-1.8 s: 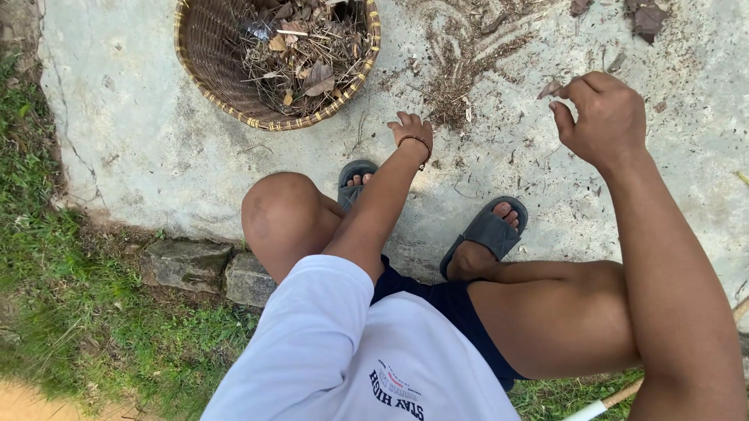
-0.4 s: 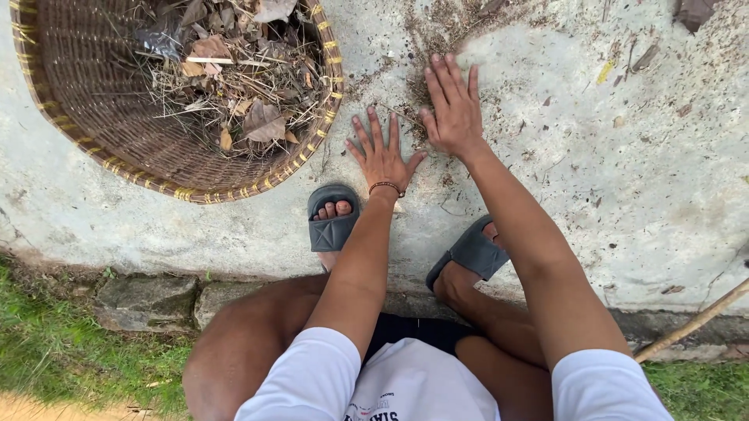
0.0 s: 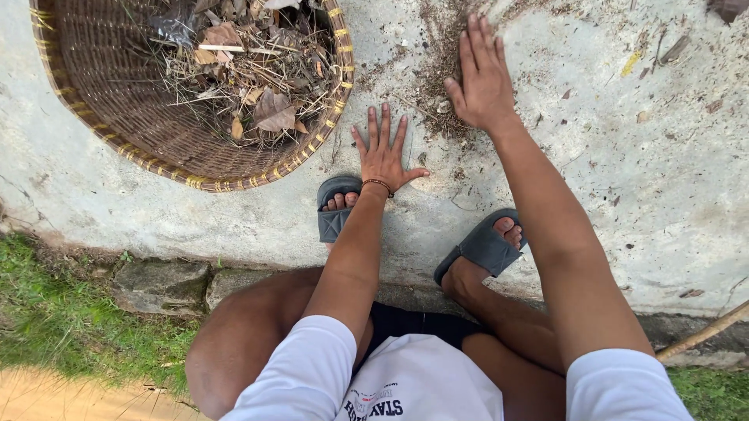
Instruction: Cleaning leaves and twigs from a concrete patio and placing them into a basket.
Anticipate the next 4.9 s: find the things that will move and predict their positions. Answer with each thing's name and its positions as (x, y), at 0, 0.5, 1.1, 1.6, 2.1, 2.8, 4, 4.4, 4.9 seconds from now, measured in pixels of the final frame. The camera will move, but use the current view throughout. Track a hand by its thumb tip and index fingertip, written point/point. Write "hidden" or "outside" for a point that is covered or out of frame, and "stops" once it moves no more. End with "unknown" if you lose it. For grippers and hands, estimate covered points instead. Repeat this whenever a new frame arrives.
handful of dry twigs and dirt: (445, 111) (454, 105) (441, 109) (493, 90) outside outside hidden hidden hidden
left hand: (430, 174)/(405, 116) (416, 121)/(443, 69) (438, 119)/(448, 96) (500, 119)/(519, 96) outside/(505, 8) outside outside (132, 18)/(175, 22) unknown
right hand: (447, 76)/(466, 32) (461, 143)/(501, 110) (448, 114)/(462, 87) (525, 89)/(512, 79) (644, 9)/outside (656, 175)/(704, 103) (742, 85)/(711, 94) (681, 102)/(682, 102) (614, 123)/(645, 83)

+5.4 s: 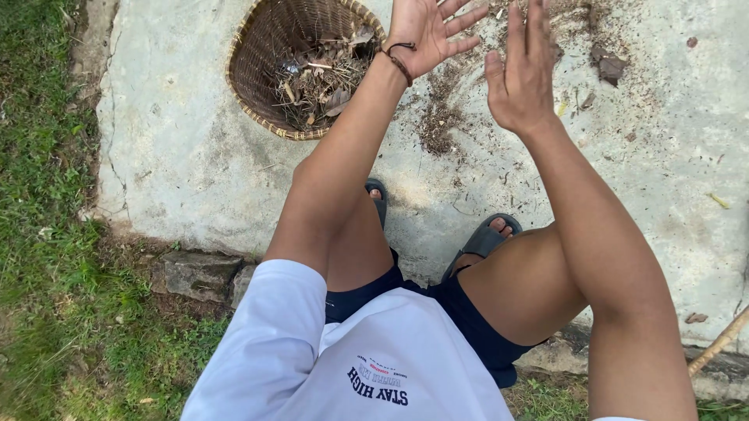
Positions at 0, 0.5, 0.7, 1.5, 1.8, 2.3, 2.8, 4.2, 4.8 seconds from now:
left hand: outside outside (544, 8)/outside outside outside outside/(444, 12) (549, 9)/outside (542, 30)/(542, 31) (538, 29)/outside
right hand: (492, 54)/(516, 6) (544, 23)/outside (582, 11)/(545, 10) (511, 19)/outside (522, 24)/(529, 5) (536, 40)/(543, 35) (573, 26)/(551, 34) (586, 28)/(549, 5) (539, 43)/(538, 49)

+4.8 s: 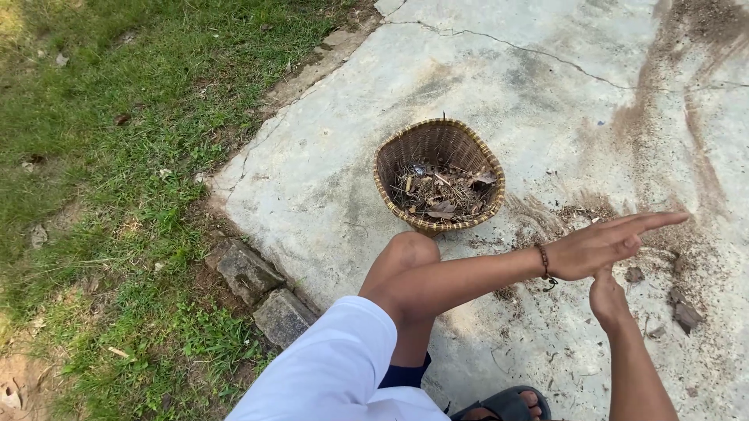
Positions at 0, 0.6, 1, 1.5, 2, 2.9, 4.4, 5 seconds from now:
handful of dirt and leaf bits: hidden (470, 244) (470, 244) (470, 244) (470, 244) (481, 235) (528, 259) (556, 238)
left hand: (629, 243)/(674, 216) (428, 276)/(420, 255) (411, 247)/(387, 231) (488, 286)/(484, 252) (475, 239)/(460, 230) (477, 238)/(482, 216) (497, 233)/(479, 237) (543, 211)/(569, 229)
right hand: (609, 251)/(601, 253) (555, 235)/(569, 229) (530, 290)/(545, 275) (555, 295)/(569, 287) (506, 253)/(523, 243) (450, 240)/(476, 225) (542, 250)/(538, 257) (583, 214)/(569, 230)

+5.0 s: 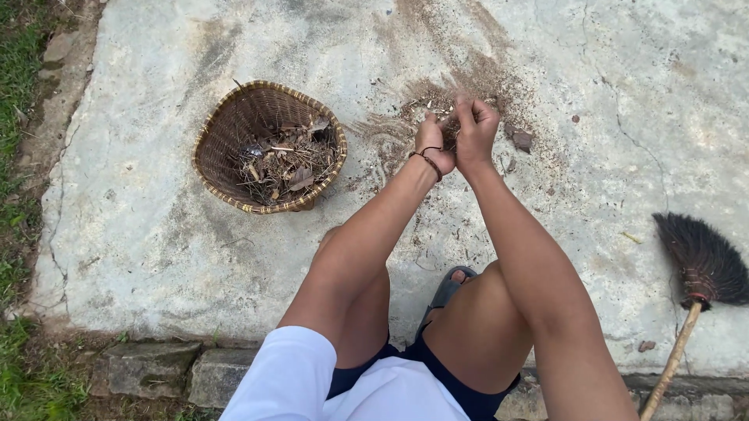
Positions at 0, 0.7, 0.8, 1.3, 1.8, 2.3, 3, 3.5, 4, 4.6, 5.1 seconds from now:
handful of dirt and leaf bits: (451, 131) (451, 129) (448, 130) (443, 132) (376, 120) hidden hidden hidden hidden hidden hidden
left hand: (428, 112)/(457, 117) (433, 108)/(454, 110) (432, 107)/(453, 111) (415, 110)/(440, 106) (340, 106)/(370, 98) (208, 140)/(225, 150) (402, 99)/(403, 99) (470, 121)/(472, 123) (376, 89)/(375, 89) (397, 82)/(372, 62) (429, 97)/(440, 102)
right hand: (460, 98)/(456, 118) (471, 89)/(468, 97) (458, 88)/(467, 101) (505, 93)/(471, 104) (477, 96)/(456, 108) (513, 103)/(490, 107) (470, 94)/(437, 100) (508, 92)/(499, 92) (494, 93)/(486, 93) (427, 94)/(422, 105) (427, 83)/(421, 64)

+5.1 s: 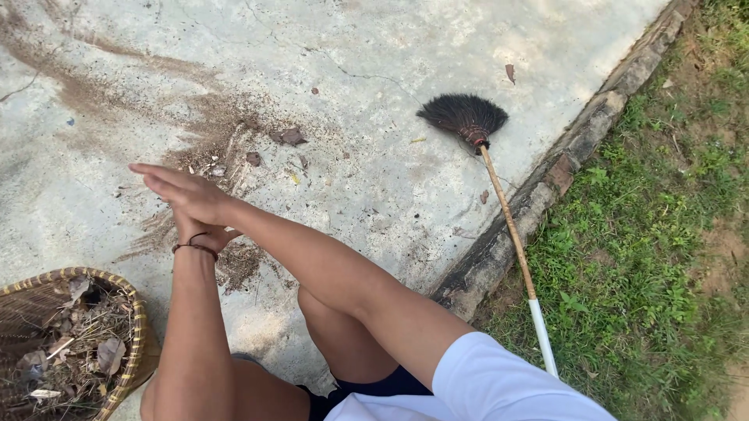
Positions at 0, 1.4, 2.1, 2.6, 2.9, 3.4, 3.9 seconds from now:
left hand: (178, 187)/(199, 179) (140, 207)/(179, 200) (174, 157)/(208, 147) (211, 173)/(207, 173) (137, 169)/(159, 138) (188, 217)/(211, 229) (132, 224)/(102, 213)
right hand: (153, 184)/(138, 169) (151, 185)/(113, 172) (189, 178)/(172, 153) (194, 159)/(173, 138) (196, 157)/(193, 156) (196, 170)/(168, 148) (223, 255)/(211, 240)

